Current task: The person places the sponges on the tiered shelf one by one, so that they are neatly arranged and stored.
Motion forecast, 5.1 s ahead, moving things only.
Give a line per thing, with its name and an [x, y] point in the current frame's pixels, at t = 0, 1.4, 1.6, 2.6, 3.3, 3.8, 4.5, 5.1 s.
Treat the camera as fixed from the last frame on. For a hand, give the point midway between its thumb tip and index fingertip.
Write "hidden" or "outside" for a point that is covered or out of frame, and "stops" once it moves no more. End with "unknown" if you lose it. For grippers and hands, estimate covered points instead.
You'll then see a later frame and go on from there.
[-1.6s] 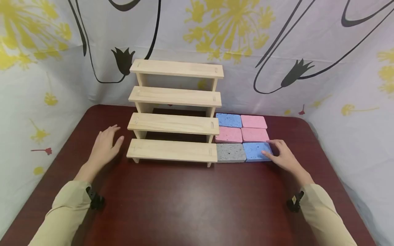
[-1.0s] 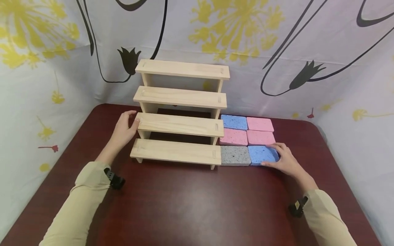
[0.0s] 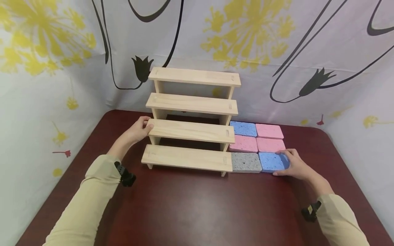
blue sponge: [274, 161] [259, 140] [255, 136] [242, 127] [230, 114] [219, 106] [204, 87] [193, 77]
right hand: [278, 163] [264, 142] [259, 139] [247, 129] [236, 115] [225, 108] [210, 89] [199, 79]

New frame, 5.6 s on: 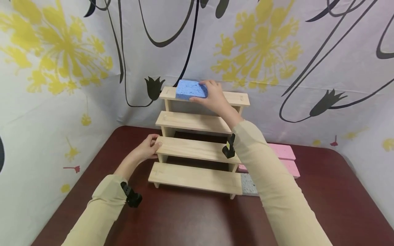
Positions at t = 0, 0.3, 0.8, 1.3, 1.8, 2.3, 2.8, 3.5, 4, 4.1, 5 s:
gray sponge: [249, 184] [249, 184] [249, 184] [249, 184] [249, 184] [249, 184] [249, 184] [249, 184] [257, 185] stops
right hand: [198, 91] [192, 90] [194, 91] [208, 98] [222, 110] [240, 131] [252, 145] [252, 176] [254, 185] [255, 185] [263, 182]

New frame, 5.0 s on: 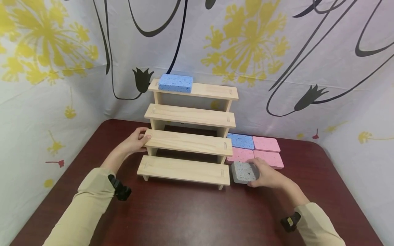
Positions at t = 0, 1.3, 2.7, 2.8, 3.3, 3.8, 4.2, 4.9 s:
gray sponge: [246, 172] [248, 138] [229, 95] [228, 94] [220, 85] [211, 87] stops
right hand: [251, 174] [252, 140] [237, 97] [236, 95] [225, 85] [216, 87] [217, 88] [221, 88]

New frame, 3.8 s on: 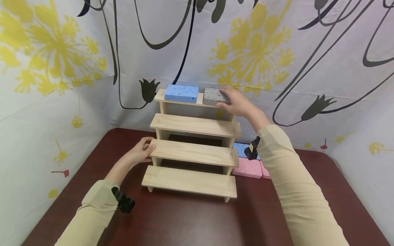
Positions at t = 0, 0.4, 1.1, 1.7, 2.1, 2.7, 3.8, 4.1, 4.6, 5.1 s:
pink sponge: [267, 172] [267, 172] [267, 172] [267, 172] [267, 172] [267, 172] [277, 173] [275, 174] [278, 178] [277, 174]
right hand: [221, 96] [222, 97] [226, 97] [242, 103] [250, 120] [261, 143] [276, 171] [276, 173] [278, 176] [279, 173]

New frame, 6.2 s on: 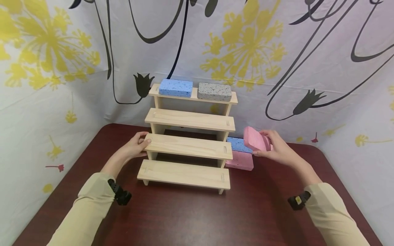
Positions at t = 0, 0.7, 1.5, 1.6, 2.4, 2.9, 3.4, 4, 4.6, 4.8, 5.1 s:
pink sponge: [256, 140] [235, 127] [202, 118] [198, 117] [177, 115] stops
right hand: [260, 144] [239, 130] [207, 118] [203, 117] [181, 114] [179, 115] [183, 114] [206, 120] [229, 124] [234, 126] [239, 134]

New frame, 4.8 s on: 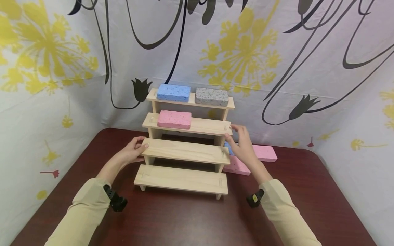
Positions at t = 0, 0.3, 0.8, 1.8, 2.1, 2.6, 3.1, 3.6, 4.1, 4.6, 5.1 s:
pink sponge: [237, 166] [237, 166] [237, 166] [236, 165] [238, 166] [242, 160] [245, 149] [241, 137] [224, 125] [214, 123] [210, 122]
right hand: [232, 130] [236, 138] [238, 154] [237, 167] [240, 167] [244, 161] [248, 150] [245, 138] [228, 127] [218, 124] [214, 123]

